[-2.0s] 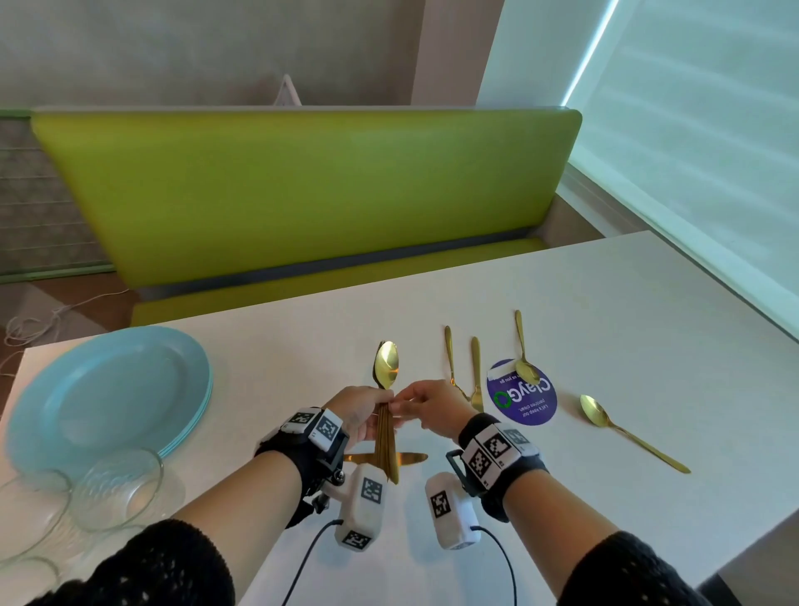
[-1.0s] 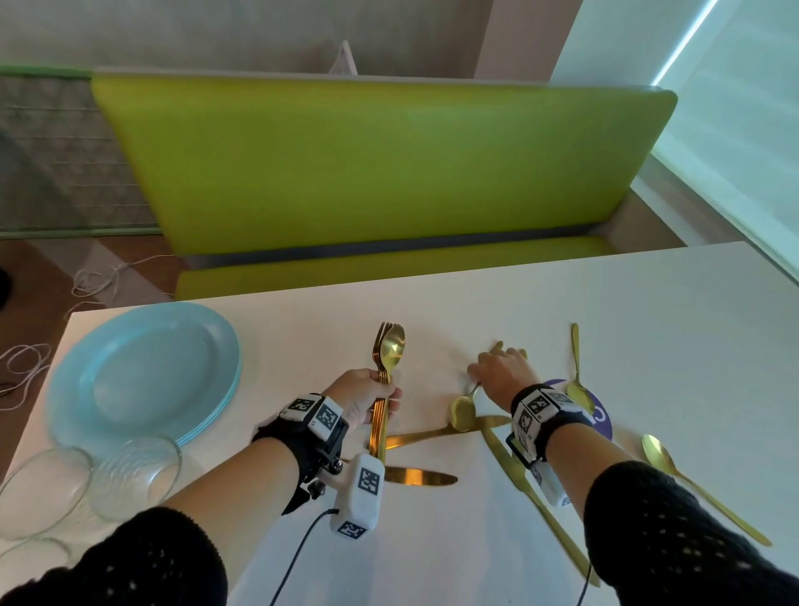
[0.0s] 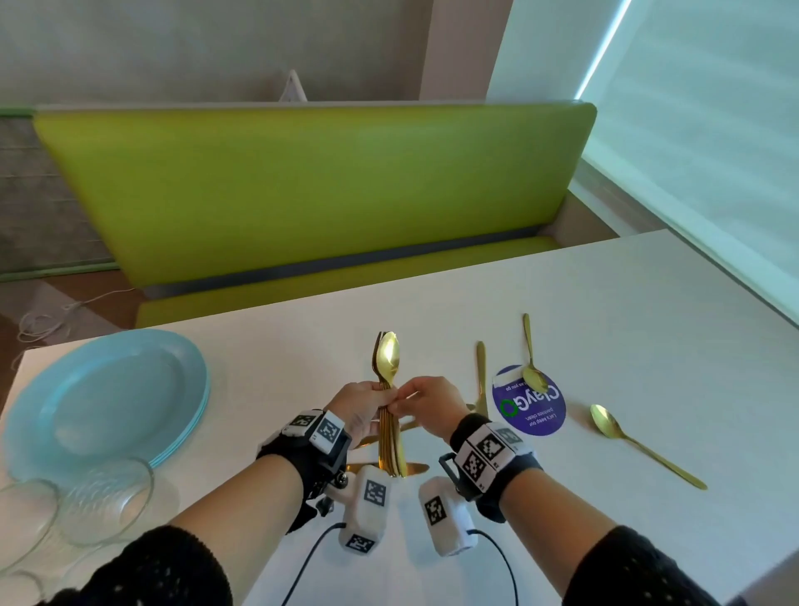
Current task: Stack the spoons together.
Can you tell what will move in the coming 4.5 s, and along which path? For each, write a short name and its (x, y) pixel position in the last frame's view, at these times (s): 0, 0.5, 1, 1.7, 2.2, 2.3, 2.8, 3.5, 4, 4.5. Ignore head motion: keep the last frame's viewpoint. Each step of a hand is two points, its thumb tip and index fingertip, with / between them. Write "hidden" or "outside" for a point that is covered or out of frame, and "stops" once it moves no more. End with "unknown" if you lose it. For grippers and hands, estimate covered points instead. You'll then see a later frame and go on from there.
bunch of gold forks and spoons: (387, 400) (371, 401) (379, 387) (381, 377) (436, 437) (442, 443) (462, 426) (467, 423) (474, 417) (437, 499)
gold spoon: (531, 355) (531, 355) (528, 339) (488, 346) hidden hidden hidden hidden hidden hidden
gold spoon: (642, 446) (642, 446) (642, 446) (642, 446) (642, 446) (642, 446) (642, 446) (611, 433) (517, 410) (447, 513)
left hand: (398, 391)/(401, 396) (378, 388)/(384, 392) (391, 383)/(394, 383) (398, 382)/(391, 371) (449, 443)/(454, 431) (461, 443)/(466, 436) (465, 439)/(467, 423) (481, 423)/(482, 420) (487, 423)/(485, 413) (452, 513)/(450, 481)
right hand: (388, 405)/(395, 403) (522, 372)/(523, 370) (525, 356)/(533, 368) (501, 342)/(499, 342) (439, 409)/(434, 402) (449, 419)/(444, 410) (525, 410)/(524, 392) (636, 442)/(622, 443) (504, 405)/(506, 411) (445, 492)/(445, 496)

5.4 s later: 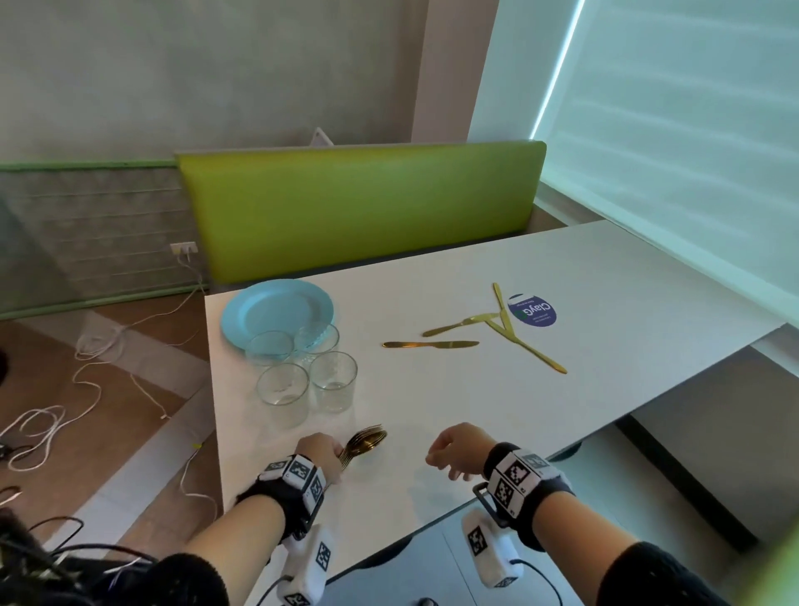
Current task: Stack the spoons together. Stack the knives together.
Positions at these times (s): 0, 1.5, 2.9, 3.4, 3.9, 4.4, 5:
gold knife: (521, 344) (521, 344) (528, 339) (512, 302) (428, 289) (408, 289) (415, 288)
gold knife: (459, 324) (459, 324) (459, 324) (459, 324) (459, 324) (450, 331) (442, 314)
left hand: (337, 471)/(342, 455) (418, 392)/(406, 382) (480, 317)/(473, 317) (491, 302)/(486, 312) (427, 288)/(434, 295) (413, 291)/(416, 295) (415, 292)/(423, 296)
right hand: (427, 457)/(429, 460) (496, 402)/(499, 404) (550, 344)/(547, 344) (513, 319)/(517, 322) (456, 308)/(450, 310) (459, 314)/(457, 322) (464, 329)/(457, 319)

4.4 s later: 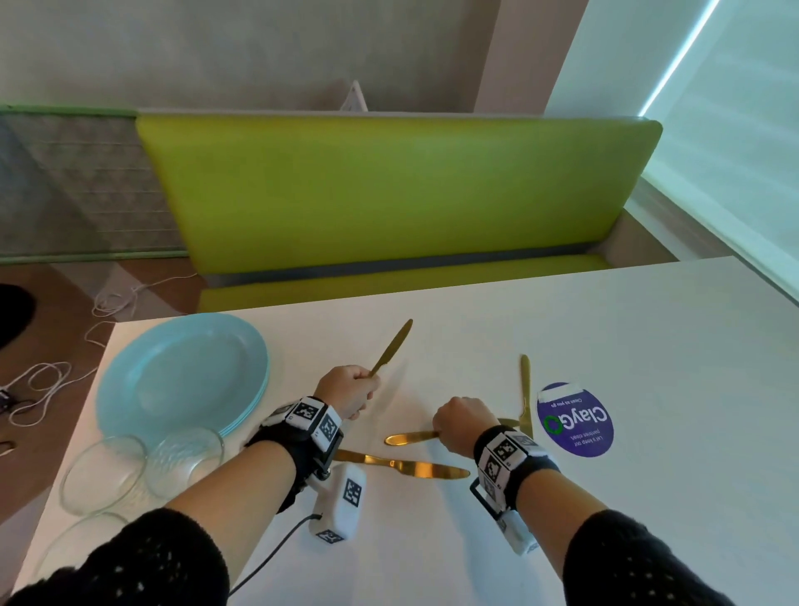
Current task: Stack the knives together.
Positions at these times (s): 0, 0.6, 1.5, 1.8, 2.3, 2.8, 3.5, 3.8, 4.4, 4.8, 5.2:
gold knife: (373, 371) (387, 367) (427, 373) (427, 367) (411, 369) (409, 367) (407, 366) (420, 399) (385, 391) (315, 382) (300, 409)
gold knife: (434, 435) (425, 410) (430, 376) (432, 367) (414, 369) (412, 368) hidden hidden hidden hidden hidden
gold knife: (526, 397) (526, 397) hidden hidden (525, 397) (518, 385) (430, 397) (425, 412) hidden hidden hidden
gold knife: (399, 465) (399, 465) (399, 465) (399, 465) (399, 465) (399, 465) (399, 465) (399, 465) (399, 465) (381, 460) (373, 471)
left hand: (378, 377)/(380, 387) (384, 375)/(394, 385) (424, 375)/(440, 393) (419, 372)/(431, 388) (402, 377)/(416, 387) (403, 374)/(415, 383) (400, 379)/(413, 385) (414, 415)/(432, 417) (378, 412)/(395, 408) (318, 388)/(326, 393) (299, 425)/(306, 427)
right hand: (448, 419)/(447, 425) (451, 448)/(440, 435) (422, 389)/(425, 390) (428, 388)/(421, 387) (517, 393)/(531, 398) (523, 394)/(530, 398) (452, 406)/(449, 405) (433, 397)/(430, 398) (398, 416)/(394, 410) (372, 459)/(374, 450) (382, 475)/(387, 475)

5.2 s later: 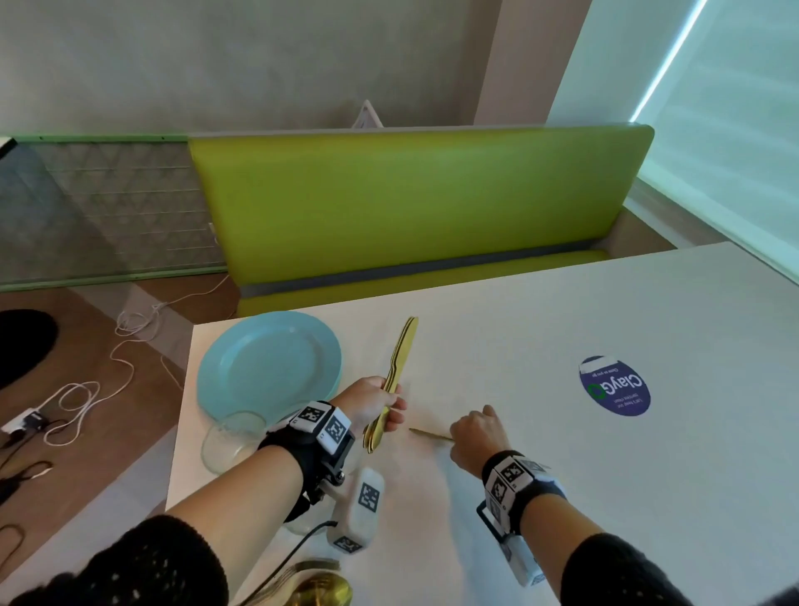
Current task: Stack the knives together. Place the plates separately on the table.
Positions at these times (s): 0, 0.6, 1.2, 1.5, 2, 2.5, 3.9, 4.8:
gold knife: (392, 381) (449, 452) outside outside outside outside outside outside
gold knife: (447, 439) (476, 487) hidden hidden hidden hidden hidden hidden
light blue plate: (270, 366) (270, 366) (270, 366) (270, 366) (270, 366) (270, 366) (270, 366) (276, 333)
left hand: (391, 395)/(401, 394) (437, 488)/(455, 479) outside outside outside outside (239, 340)/(237, 327) (213, 339)/(209, 321)
right hand: (461, 438)/(462, 440) (506, 536)/(491, 521) outside outside outside outside (358, 397)/(368, 391) (330, 341)/(345, 326)

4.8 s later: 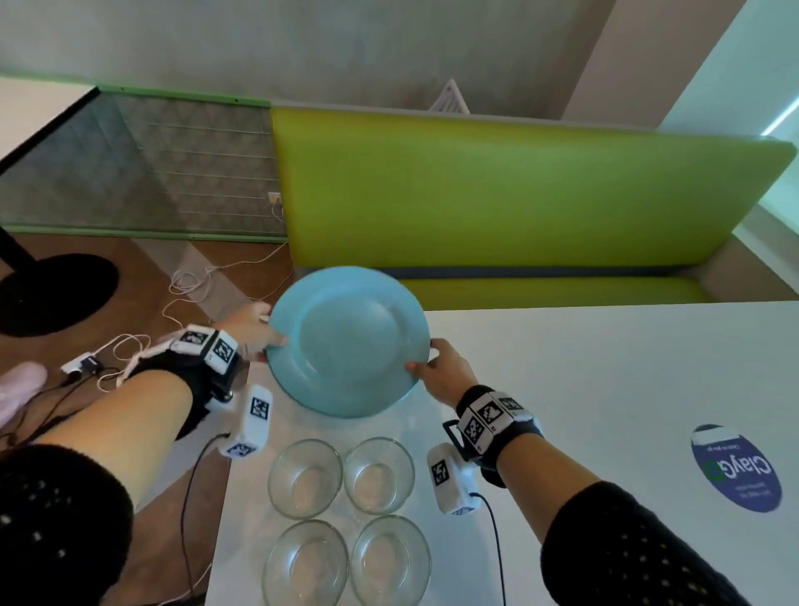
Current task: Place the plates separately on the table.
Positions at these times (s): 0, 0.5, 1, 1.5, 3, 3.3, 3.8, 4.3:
light blue plate: (348, 341) (465, 342) (707, 557) (774, 601) outside outside stops
light blue plate: hidden (433, 431) (579, 588) (520, 427) (562, 477) (738, 566) outside outside
left hand: (285, 343)/(281, 318) (370, 332)/(371, 336) (579, 482)/(586, 524) (475, 417)/(450, 408) (497, 448)/(491, 446) (668, 496)/(655, 499) (778, 451)/(739, 459) (665, 384)/(635, 386)
right hand: (409, 363)/(424, 345) (578, 409)/(586, 372) outside outside outside outside outside outside

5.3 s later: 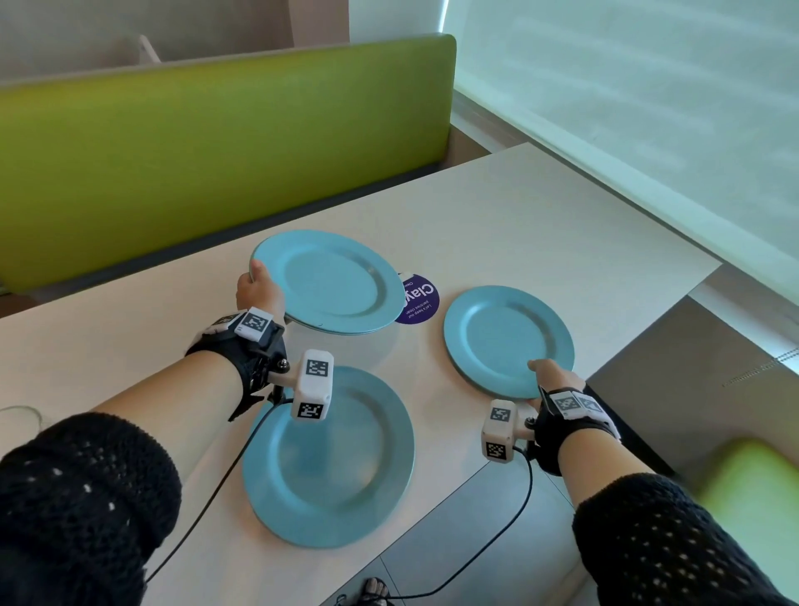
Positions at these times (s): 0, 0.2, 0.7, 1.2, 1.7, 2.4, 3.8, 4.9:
light blue plate: (328, 280) (332, 281) (345, 282) (320, 277) (305, 283) (278, 304) (244, 307) (244, 307)
light blue plate: hidden hidden hidden hidden (145, 262) (55, 268) (288, 243) (412, 226)
left hand: (250, 259)/(261, 274) (254, 260)/(265, 273) (256, 252)/(273, 267) (211, 238)/(235, 257) (54, 255)/(82, 267) outside (219, 232)/(238, 238) (265, 239)/(265, 246)
right hand: (523, 361)/(549, 377) (523, 358)/(546, 376) (481, 301)/(502, 307) (369, 287)/(378, 278) (338, 281)/(344, 269) (291, 299)/(303, 296) (353, 276)/(342, 274) (440, 250)/(442, 256)

